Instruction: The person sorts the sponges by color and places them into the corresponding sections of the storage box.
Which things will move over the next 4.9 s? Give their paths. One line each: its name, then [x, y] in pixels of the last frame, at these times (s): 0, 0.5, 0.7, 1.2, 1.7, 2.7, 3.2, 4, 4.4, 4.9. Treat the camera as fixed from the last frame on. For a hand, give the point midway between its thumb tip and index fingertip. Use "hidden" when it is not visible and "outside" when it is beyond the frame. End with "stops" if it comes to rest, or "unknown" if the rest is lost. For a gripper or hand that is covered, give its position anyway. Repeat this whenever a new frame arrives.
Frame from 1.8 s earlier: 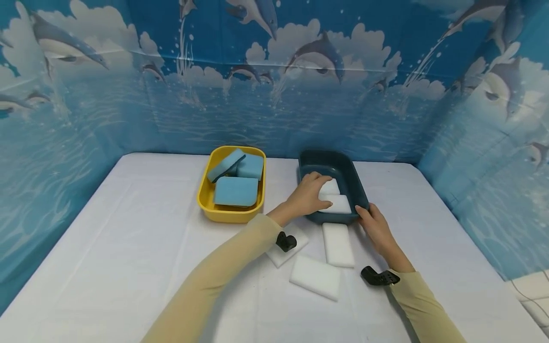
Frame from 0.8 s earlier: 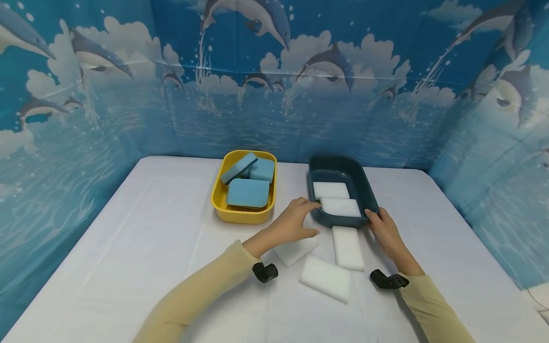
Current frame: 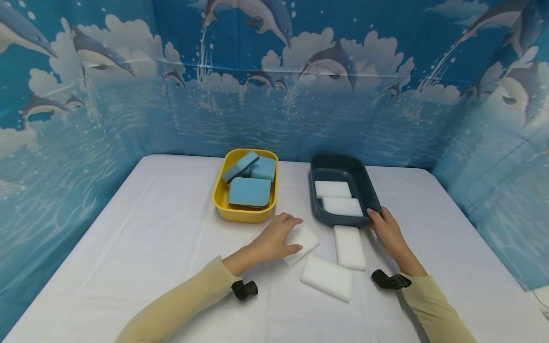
white sponge: [298, 245] [299, 245] [299, 244] [299, 245] [299, 244] [307, 233] [315, 224] [329, 204] [332, 198] [335, 188]
left hand: [310, 233] [308, 242] [306, 245] [305, 248] [305, 245] [311, 237] [318, 229] [332, 207] [336, 202] [340, 191]

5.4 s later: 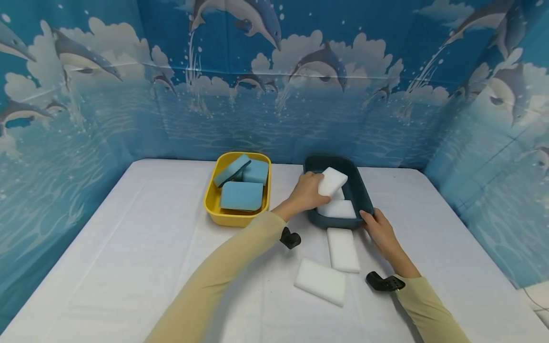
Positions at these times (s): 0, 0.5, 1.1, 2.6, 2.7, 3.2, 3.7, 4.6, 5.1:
left hand: [335, 186] [337, 185] [340, 182] [334, 219] [332, 223] [325, 248] [323, 269] [324, 274] [320, 272]

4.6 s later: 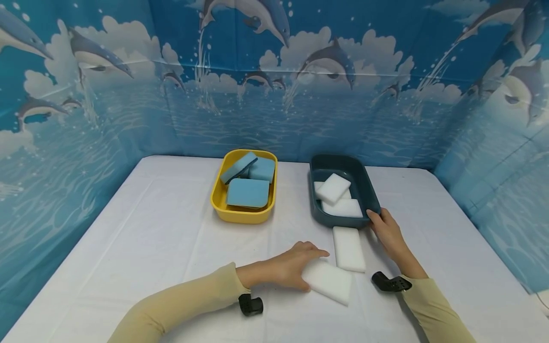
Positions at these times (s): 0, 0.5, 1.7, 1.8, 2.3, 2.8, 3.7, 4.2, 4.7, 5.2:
white sponge: [326, 280] [325, 277] [328, 265] [328, 262] [329, 238] [332, 221] [336, 200] [341, 193] [346, 188] [348, 191]
left hand: [329, 272] [325, 270] [326, 261] [327, 257] [328, 235] [331, 219] [336, 199] [340, 194] [346, 188] [349, 190]

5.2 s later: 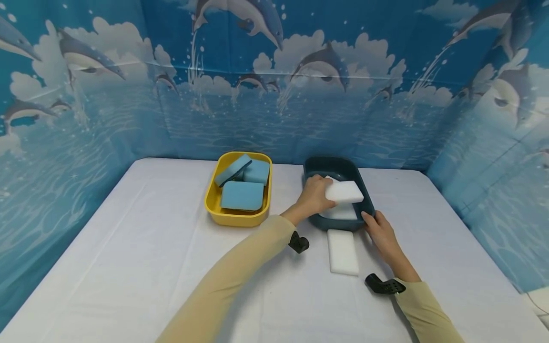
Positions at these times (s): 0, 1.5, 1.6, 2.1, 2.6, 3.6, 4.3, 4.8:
white sponge: [343, 252] [343, 252] [343, 252] [343, 252] [343, 252] [342, 255] [331, 251] [330, 245]
left hand: [343, 192] [339, 201] [341, 206] [351, 238] [359, 263] [359, 272] [348, 266] [347, 260]

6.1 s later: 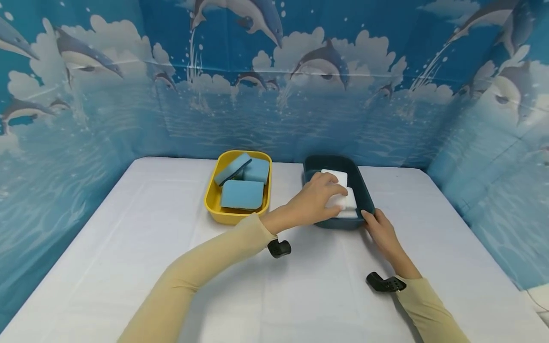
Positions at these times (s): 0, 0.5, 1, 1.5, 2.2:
white sponge: [334, 189] [331, 175] [328, 169] [326, 177] [323, 177]
left hand: [353, 201] [351, 184] [347, 177] [345, 176] [335, 185]

